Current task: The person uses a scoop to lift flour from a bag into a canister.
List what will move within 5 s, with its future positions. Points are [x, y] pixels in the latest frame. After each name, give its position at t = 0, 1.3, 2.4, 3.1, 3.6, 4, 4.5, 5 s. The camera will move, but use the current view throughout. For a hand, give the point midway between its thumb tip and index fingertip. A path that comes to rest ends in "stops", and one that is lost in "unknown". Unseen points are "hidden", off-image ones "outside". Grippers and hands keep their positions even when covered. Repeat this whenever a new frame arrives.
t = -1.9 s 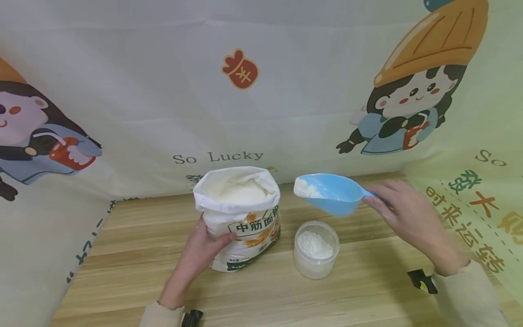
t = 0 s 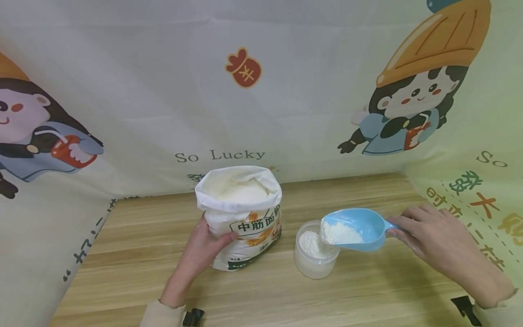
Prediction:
light blue plastic scoop: [360, 229] [352, 228] [345, 226] [340, 226] [340, 226] [347, 224] [346, 215] [326, 194]
right hand: [369, 221] [359, 216] [349, 215] [353, 213] [354, 212] [354, 215] [365, 211] [345, 194]

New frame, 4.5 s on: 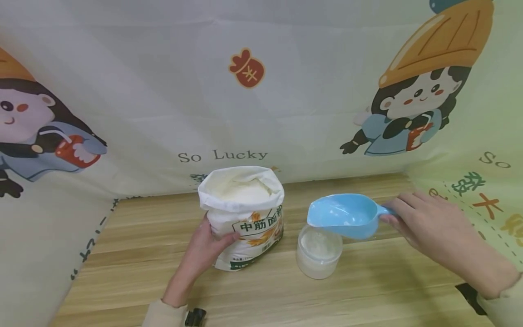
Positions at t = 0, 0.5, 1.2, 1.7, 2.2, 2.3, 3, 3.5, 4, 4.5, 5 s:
light blue plastic scoop: [349, 215] [328, 194] [292, 178] [281, 180] [274, 188] [273, 189] [268, 194] [262, 196] [259, 196] [256, 193] [253, 192]
right hand: [367, 211] [347, 194] [313, 177] [297, 175] [286, 179] [287, 179] [283, 186] [278, 185] [271, 186] [267, 189] [263, 189]

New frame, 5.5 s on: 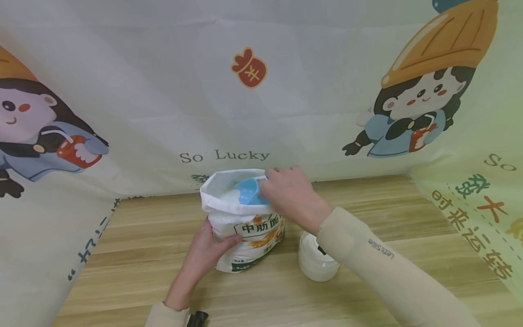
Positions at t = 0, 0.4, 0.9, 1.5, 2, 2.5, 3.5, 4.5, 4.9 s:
light blue plastic scoop: [252, 192] [251, 189] [250, 190] [254, 187] [259, 184] [268, 181] [304, 180] [345, 204] [357, 212]
right hand: [256, 193] [259, 190] [263, 192] [270, 188] [276, 184] [286, 182] [323, 186] [358, 208] [370, 214]

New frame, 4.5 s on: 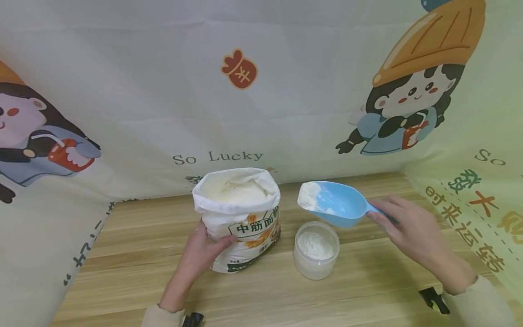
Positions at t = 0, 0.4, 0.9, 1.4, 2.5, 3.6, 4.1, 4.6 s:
light blue plastic scoop: [338, 203] [350, 211] [361, 222] [363, 227] [353, 233] [344, 230] [340, 230] [339, 227]
right hand: [352, 206] [363, 212] [374, 221] [374, 225] [362, 223] [348, 219] [347, 217] [350, 213]

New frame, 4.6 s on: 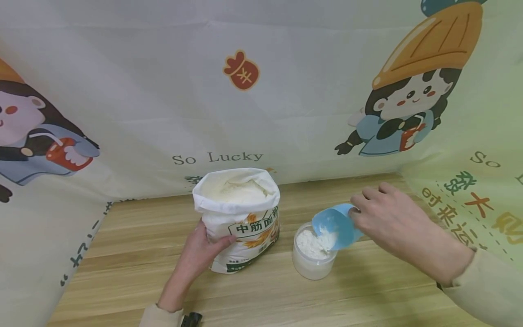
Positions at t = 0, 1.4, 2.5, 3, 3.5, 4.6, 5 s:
light blue plastic scoop: [338, 227] [347, 203] [299, 176] [276, 172] [266, 178] [258, 193] [253, 194]
right hand: [349, 213] [363, 202] [320, 177] [293, 167] [278, 168] [266, 177] [261, 183]

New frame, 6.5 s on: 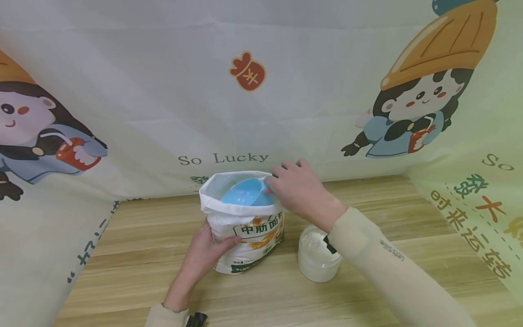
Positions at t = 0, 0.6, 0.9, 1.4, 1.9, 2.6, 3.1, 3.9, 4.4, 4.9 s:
light blue plastic scoop: [249, 193] [252, 189] [254, 188] [258, 185] [265, 179] [292, 178] [315, 185] [346, 204] [356, 216] [355, 224]
right hand: [259, 187] [266, 183] [268, 180] [275, 179] [284, 176] [310, 178] [333, 186] [359, 200] [368, 211] [369, 217]

